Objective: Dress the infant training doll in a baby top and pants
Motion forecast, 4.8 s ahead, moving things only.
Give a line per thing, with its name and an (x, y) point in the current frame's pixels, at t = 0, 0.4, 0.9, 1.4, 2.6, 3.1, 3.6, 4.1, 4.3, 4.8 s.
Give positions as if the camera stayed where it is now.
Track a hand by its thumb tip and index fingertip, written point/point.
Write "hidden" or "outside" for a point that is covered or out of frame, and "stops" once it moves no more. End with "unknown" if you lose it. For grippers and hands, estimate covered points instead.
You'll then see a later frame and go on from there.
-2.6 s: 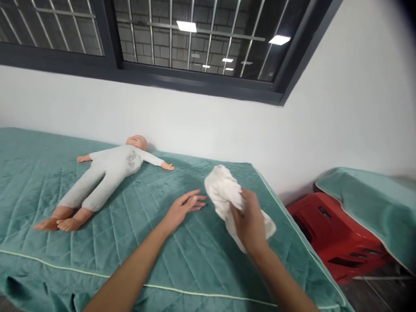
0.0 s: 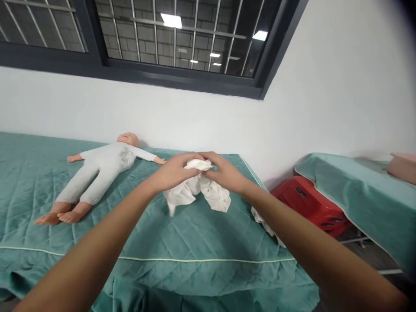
white baby top: (197, 184) (187, 179) (201, 200) (194, 215) (195, 188) stops
left hand: (199, 170)/(205, 163) (159, 153)/(165, 145) (153, 161)/(154, 162) (186, 195)/(188, 191) (186, 172)/(183, 163) (185, 173)/(181, 163) (188, 174)/(186, 173) (190, 170)/(185, 162) stops
right hand: (205, 171)/(199, 159) (212, 160)/(208, 162) (250, 167)/(238, 162) (198, 195)/(196, 189) (202, 174)/(207, 166) stops

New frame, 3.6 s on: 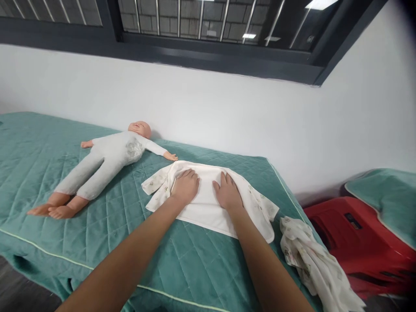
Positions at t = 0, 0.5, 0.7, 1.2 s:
left hand: (199, 177)/(197, 176) (202, 173)/(197, 162) (201, 172)/(196, 162) (200, 173)/(195, 165)

